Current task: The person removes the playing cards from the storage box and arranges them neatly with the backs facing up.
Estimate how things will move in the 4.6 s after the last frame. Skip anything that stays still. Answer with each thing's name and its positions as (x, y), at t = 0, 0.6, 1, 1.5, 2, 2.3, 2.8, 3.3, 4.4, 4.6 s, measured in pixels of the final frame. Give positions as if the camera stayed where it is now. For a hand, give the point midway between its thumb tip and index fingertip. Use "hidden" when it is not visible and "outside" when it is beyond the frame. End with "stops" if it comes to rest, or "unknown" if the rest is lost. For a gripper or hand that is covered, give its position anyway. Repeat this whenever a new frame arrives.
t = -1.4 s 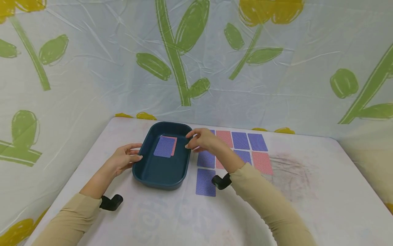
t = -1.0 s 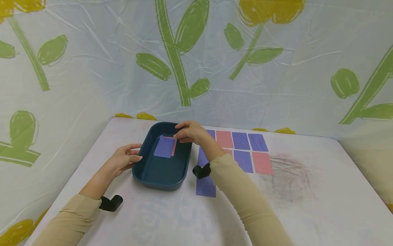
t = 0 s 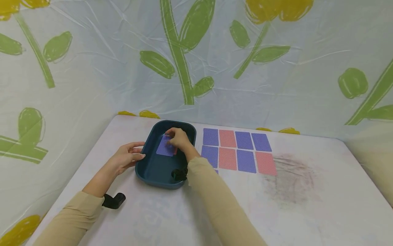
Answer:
blue-backed playing card: (165, 146) (164, 149) (164, 150) (164, 149) (165, 145) (164, 142) (165, 140) (172, 140) (191, 150) (197, 152)
right hand: (173, 139) (174, 147) (174, 149) (174, 146) (177, 138) (176, 136) (178, 132) (186, 133) (205, 141) (211, 144)

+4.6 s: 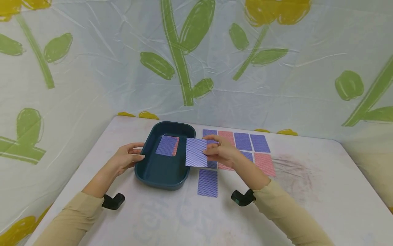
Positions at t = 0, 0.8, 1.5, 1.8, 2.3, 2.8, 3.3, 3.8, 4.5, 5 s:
blue-backed playing card: (196, 152) (224, 170) (232, 182) stops
right hand: (210, 145) (236, 163) (242, 176) (241, 178) (239, 177) (226, 159) (203, 144) (183, 133) (173, 137) (172, 145)

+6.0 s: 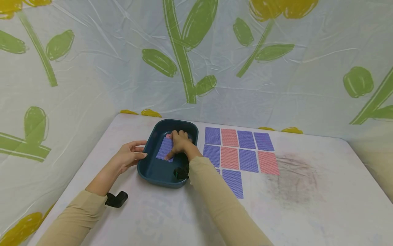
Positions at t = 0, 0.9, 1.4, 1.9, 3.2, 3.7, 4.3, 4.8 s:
blue-backed playing card: (166, 150) (169, 136) (168, 136) (173, 136) (195, 144) (208, 150) (223, 158) (238, 168)
right hand: (175, 148) (182, 133) (181, 130) (186, 130) (207, 137) (219, 143) (235, 151) (250, 160)

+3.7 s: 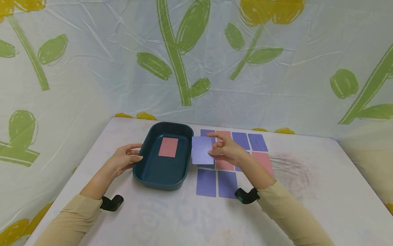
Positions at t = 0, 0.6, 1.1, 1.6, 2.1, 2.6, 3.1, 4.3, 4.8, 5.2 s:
blue-backed playing card: (203, 150) (218, 158) (233, 167) (248, 178) (249, 185) stops
right hand: (214, 143) (229, 152) (245, 160) (259, 171) (259, 179) (259, 177) (251, 153) (203, 133) (187, 134) (180, 134)

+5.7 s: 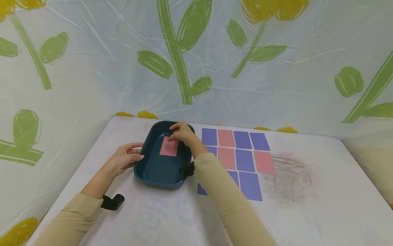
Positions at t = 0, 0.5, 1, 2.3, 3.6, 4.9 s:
red-backed playing card: (169, 146) (168, 146) (166, 151) (164, 148) (176, 143) (231, 158)
right hand: (175, 135) (174, 143) (175, 148) (172, 141) (188, 137) (242, 151)

